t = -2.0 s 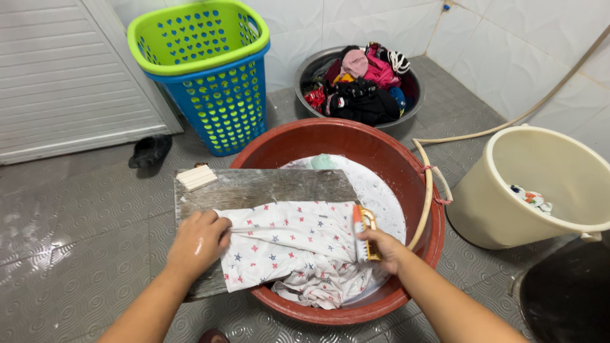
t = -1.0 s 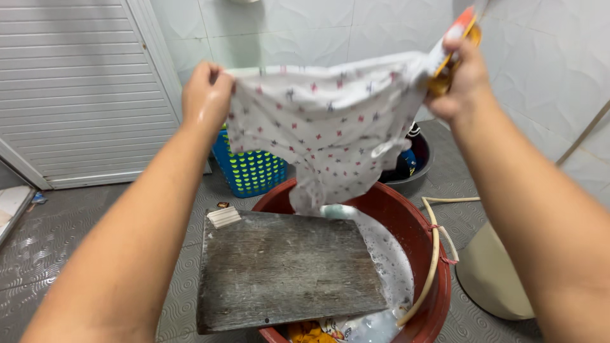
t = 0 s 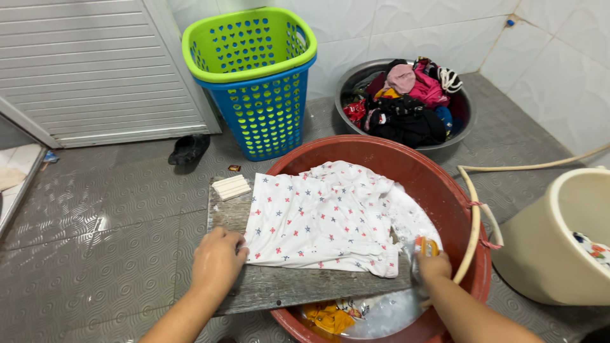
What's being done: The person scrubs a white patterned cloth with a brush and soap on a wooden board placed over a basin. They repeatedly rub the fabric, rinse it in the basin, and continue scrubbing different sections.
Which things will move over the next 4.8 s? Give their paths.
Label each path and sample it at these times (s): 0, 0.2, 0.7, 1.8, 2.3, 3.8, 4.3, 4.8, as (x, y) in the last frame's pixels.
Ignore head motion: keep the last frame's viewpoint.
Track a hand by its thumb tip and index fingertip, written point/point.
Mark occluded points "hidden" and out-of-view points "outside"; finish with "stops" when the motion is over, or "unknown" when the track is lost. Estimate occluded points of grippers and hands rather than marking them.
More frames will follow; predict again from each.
white star-patterned cloth: (322, 219) (320, 217) (314, 218) (323, 224) (323, 223) (325, 222) (326, 234) (322, 230)
orange scrub brush: (425, 252) (419, 249) (358, 201) (278, 254) (302, 255) (401, 239) (424, 245) (337, 216)
left hand: (246, 250)/(242, 241) (246, 248)/(242, 246) (237, 239)/(236, 233) (248, 241)/(242, 240) (250, 244)/(242, 244) (249, 244)/(256, 221) (257, 244)/(247, 230) (262, 239)/(260, 231)
right hand: (416, 252)/(439, 251) (405, 256)/(433, 253) (361, 211)/(359, 200) (282, 288)/(276, 270) (309, 281)/(305, 258) (402, 259)/(402, 243) (413, 250)/(421, 253) (336, 236)/(337, 210)

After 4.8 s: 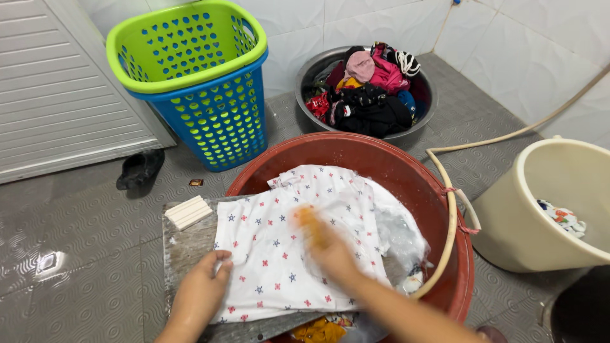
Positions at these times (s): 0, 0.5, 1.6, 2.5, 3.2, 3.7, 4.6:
orange scrub brush: (311, 225) (297, 233) (285, 219) (274, 232) (366, 230) (361, 226) (328, 214)
left hand: (229, 266)/(226, 256) (224, 272)/(222, 262) (220, 277)/(218, 267) (224, 276)/(225, 271) (224, 281)/(227, 271) (230, 280)/(228, 269) (228, 275)/(219, 289)
right hand: (312, 247)/(309, 218) (298, 252)/(299, 239) (290, 236)/(288, 236) (284, 251)/(278, 239) (359, 248)/(357, 229) (357, 241)/(364, 219) (325, 220)/(321, 216)

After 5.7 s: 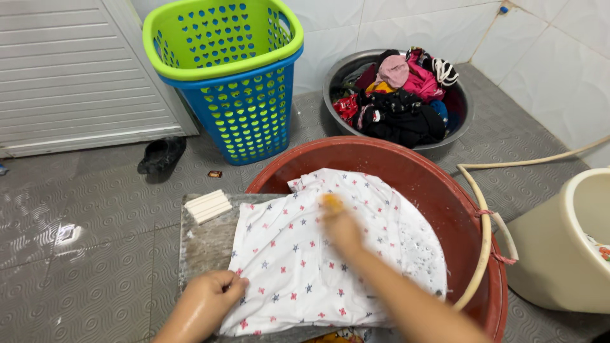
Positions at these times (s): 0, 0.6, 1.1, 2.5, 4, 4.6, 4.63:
white star-patterned cloth: (313, 255) (333, 247) (331, 257) (383, 322) (350, 257) (343, 281) (343, 283)
orange scrub brush: (332, 205) (248, 252) (274, 275) (479, 318) (400, 243) (436, 257) (436, 257)
left hand: (245, 282)/(237, 292) (248, 290)/(243, 293) (240, 287)/(240, 303) outside (299, 167)/(296, 163) (250, 270)/(236, 248) (253, 268)/(236, 247)
right hand: (326, 214)/(320, 207) (288, 243)/(285, 231) (282, 299)/(273, 281) (475, 341)/(474, 305) (394, 250)/(398, 249) (425, 264)/(429, 260) (421, 261)/(425, 259)

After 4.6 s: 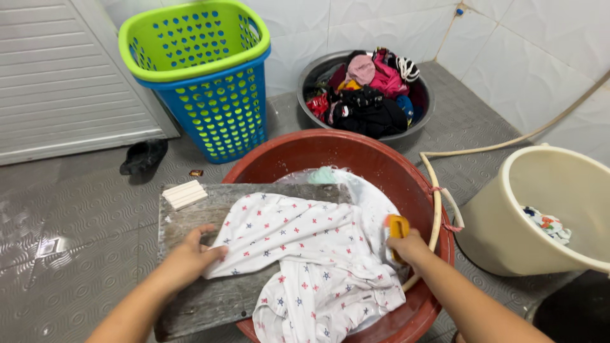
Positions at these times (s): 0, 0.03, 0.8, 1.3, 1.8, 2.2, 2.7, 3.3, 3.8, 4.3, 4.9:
white star-patterned cloth: (310, 257) (309, 259) (312, 254) (315, 250) (291, 245) (280, 246) (272, 240) (263, 238) (268, 241) (271, 247) (285, 242)
orange scrub brush: (396, 235) (396, 235) (357, 207) (393, 170) (395, 155) (381, 220) (264, 210) (306, 177) (308, 188) (326, 213) (256, 248)
left hand: (224, 251)/(213, 235) (227, 248)/(212, 234) (248, 236)/(259, 240) (241, 248)/(264, 239) (218, 243)/(216, 232) (208, 244)/(203, 235) (189, 248)/(191, 237) (189, 246)/(190, 234) stops
right hand: (386, 242)/(391, 238) (384, 239)/(388, 238) (352, 218)/(355, 214) (396, 181)/(382, 177) (388, 166)/(387, 165) (369, 228)/(377, 218) (272, 231)/(262, 216) (295, 182)/(296, 198) (304, 202)/(303, 185) (318, 229)/(317, 224) (272, 275)/(263, 257)

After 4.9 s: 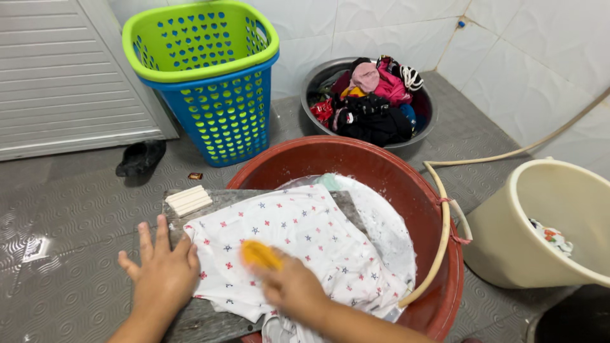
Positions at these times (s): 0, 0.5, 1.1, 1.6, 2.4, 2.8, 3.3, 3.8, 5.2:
white star-patterned cloth: (291, 250) (290, 250) (283, 254) (279, 258) (280, 253) (278, 255) (287, 265) (269, 268) (365, 277)
orange scrub brush: (260, 255) (261, 257) (344, 222) (342, 236) (338, 204) (338, 204) (397, 244) stops
left hand: (193, 251)/(189, 236) (194, 249)/(189, 237) (194, 249)/(187, 235) (193, 250)/(187, 234) (193, 248)/(186, 233) (194, 249)/(189, 233) (201, 260)/(197, 238) (206, 292)/(198, 264) (345, 215)/(361, 217)
right hand: (277, 284)/(267, 265) (275, 284)/(277, 264) (334, 247)/(323, 225) (339, 251)/(333, 244) (335, 222)/(331, 208) (336, 221)/(330, 211) (341, 252)/(350, 241) (304, 272)/(319, 249) (370, 235)/(388, 191)

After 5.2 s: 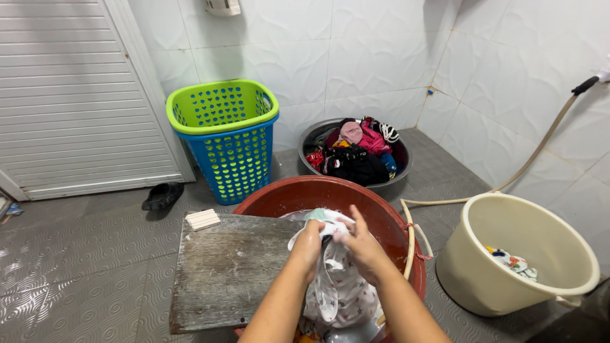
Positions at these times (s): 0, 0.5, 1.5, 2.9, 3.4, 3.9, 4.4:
white star-patterned cloth: (335, 272) (337, 264) (326, 276) (300, 266) (293, 272) (336, 259) (303, 260)
left hand: (320, 223)/(333, 227) (311, 218)/(320, 225) (321, 233)/(328, 240) (302, 230)/(321, 230) (303, 234)/(320, 235) (280, 204)/(268, 189) (291, 280)/(271, 244)
right hand: (336, 234)/(353, 207) (364, 221)/(359, 219) (334, 242)/(331, 225) (306, 246)/(289, 232) (292, 265)/(285, 254) (389, 225)/(395, 225) (303, 279)/(291, 304)

